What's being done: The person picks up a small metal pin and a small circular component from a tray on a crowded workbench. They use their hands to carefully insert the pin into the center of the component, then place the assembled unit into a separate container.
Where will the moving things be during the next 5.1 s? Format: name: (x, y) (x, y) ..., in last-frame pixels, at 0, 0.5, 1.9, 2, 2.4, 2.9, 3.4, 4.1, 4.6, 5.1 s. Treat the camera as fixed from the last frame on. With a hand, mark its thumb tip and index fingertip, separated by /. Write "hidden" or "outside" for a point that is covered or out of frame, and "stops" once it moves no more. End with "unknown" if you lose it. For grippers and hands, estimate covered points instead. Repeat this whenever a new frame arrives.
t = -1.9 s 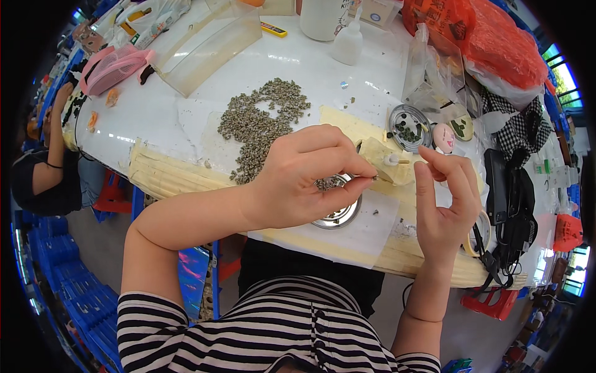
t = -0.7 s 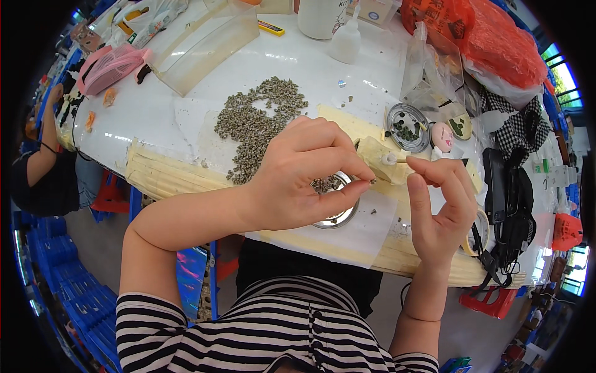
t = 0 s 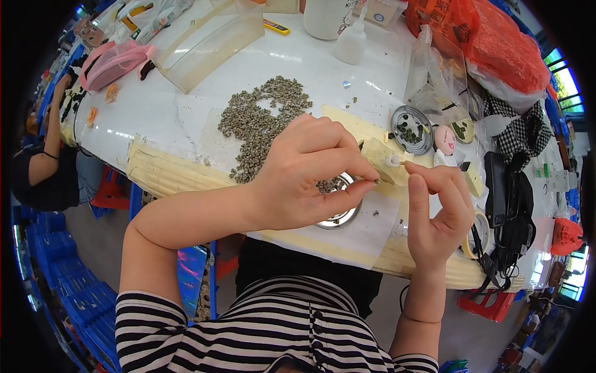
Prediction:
thin metal pin tool with tan handle: (401, 163) (410, 163) (405, 186) (405, 186) (405, 186) (420, 165) (401, 167) stops
right hand: (407, 178)/(411, 165) (418, 167)/(426, 159) (417, 183)/(423, 182) (416, 183)/(423, 182) (415, 183)/(423, 183) (430, 165)/(437, 169) (385, 221)/(392, 206) (382, 189)/(389, 179) (382, 193)/(386, 179) (410, 168)/(420, 159)

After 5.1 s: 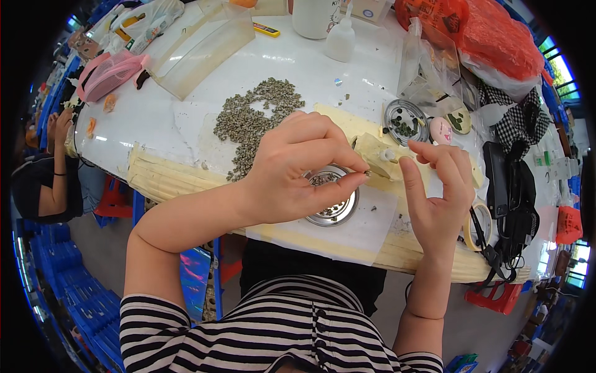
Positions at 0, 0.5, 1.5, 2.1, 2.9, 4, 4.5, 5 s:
thin metal pin tool with tan handle: (395, 160) (406, 171) (398, 179) (405, 176) (396, 158) stops
small round metal component: (368, 173) (367, 174) (369, 178) (371, 178) (374, 186) (373, 186) (367, 178) hidden
left hand: (349, 177)/(358, 166) (351, 180)/(358, 168) (353, 183)/(358, 173) (353, 183)/(358, 174) (352, 191)/(367, 180) (351, 189)/(365, 181) (347, 182)/(356, 175) (345, 180)/(351, 172)
right hand: (405, 161)/(413, 152) (416, 172)/(425, 168) (406, 178)/(415, 175) (419, 168)/(422, 171) (373, 187)/(372, 186) (370, 190)/(369, 179) (371, 192)/(381, 176) (363, 190)/(366, 173)

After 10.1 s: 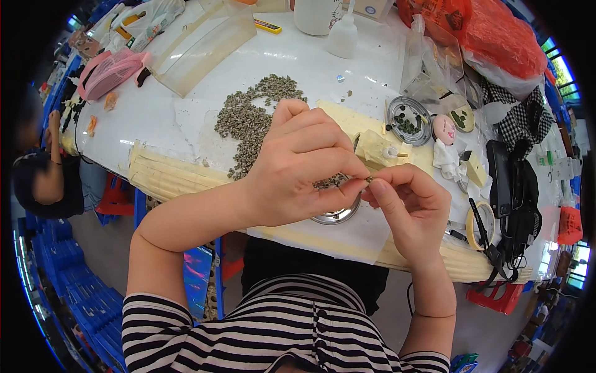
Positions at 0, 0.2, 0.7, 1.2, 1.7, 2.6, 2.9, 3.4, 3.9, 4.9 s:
right hand: (371, 186)/(371, 180) (369, 184)/(370, 179) (375, 182)/(366, 184) (378, 182)/(370, 183) (378, 181)/(371, 180) (378, 182)/(373, 180) (380, 182)/(368, 179) (377, 185)/(366, 180) (379, 184)/(372, 183) (398, 177)/(387, 171)

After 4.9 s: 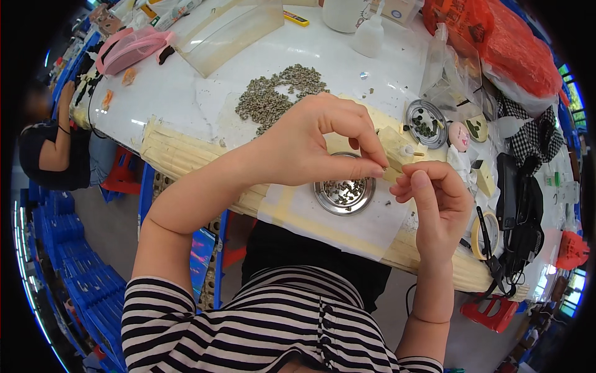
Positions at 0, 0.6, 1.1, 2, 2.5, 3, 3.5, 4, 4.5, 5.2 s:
small round metal component: hidden hidden hidden hidden hidden (342, 100) (404, 155) (403, 164) (401, 173) (402, 174)
left hand: (370, 180)/(376, 169) (378, 180)/(387, 175) (383, 196)/(393, 187) (341, 155)/(342, 150) (306, 130)/(303, 128) (335, 103)/(332, 100) (391, 158)/(397, 144) (381, 192)/(394, 175) (383, 183)/(396, 165) (387, 179)/(404, 165)
right hand: (413, 174)/(403, 167) (397, 180)/(394, 175) (399, 184)/(390, 180) (420, 173)/(407, 168) unknown

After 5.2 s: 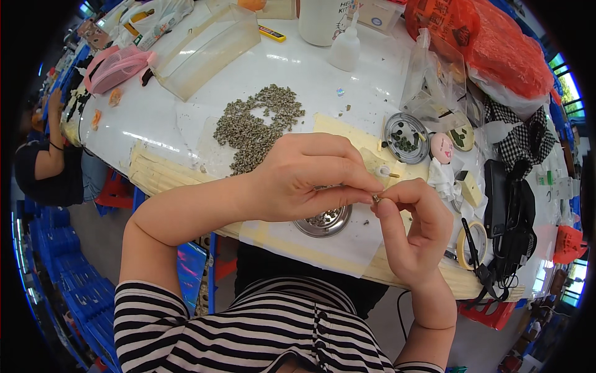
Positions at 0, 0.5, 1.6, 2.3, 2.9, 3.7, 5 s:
thin metal pin tool with tan handle: (392, 175) (392, 175) (392, 175) (392, 175) (394, 176) (407, 198) (407, 199)
small round metal component: (376, 198) (376, 198) (378, 193) (374, 190) (373, 179) (378, 191) hidden
left hand: (361, 202)/(377, 189) (359, 201)/(372, 192) (361, 201)/(371, 189) (361, 195)/(373, 181) (359, 188)/(370, 176) (361, 202)/(376, 187) unknown
right hand: (377, 203)/(382, 200) (381, 199)/(376, 200) (376, 196)/(381, 194) (377, 196)/(380, 192) (396, 181)/(403, 172) (427, 201)/(425, 189) (423, 200)/(424, 192)

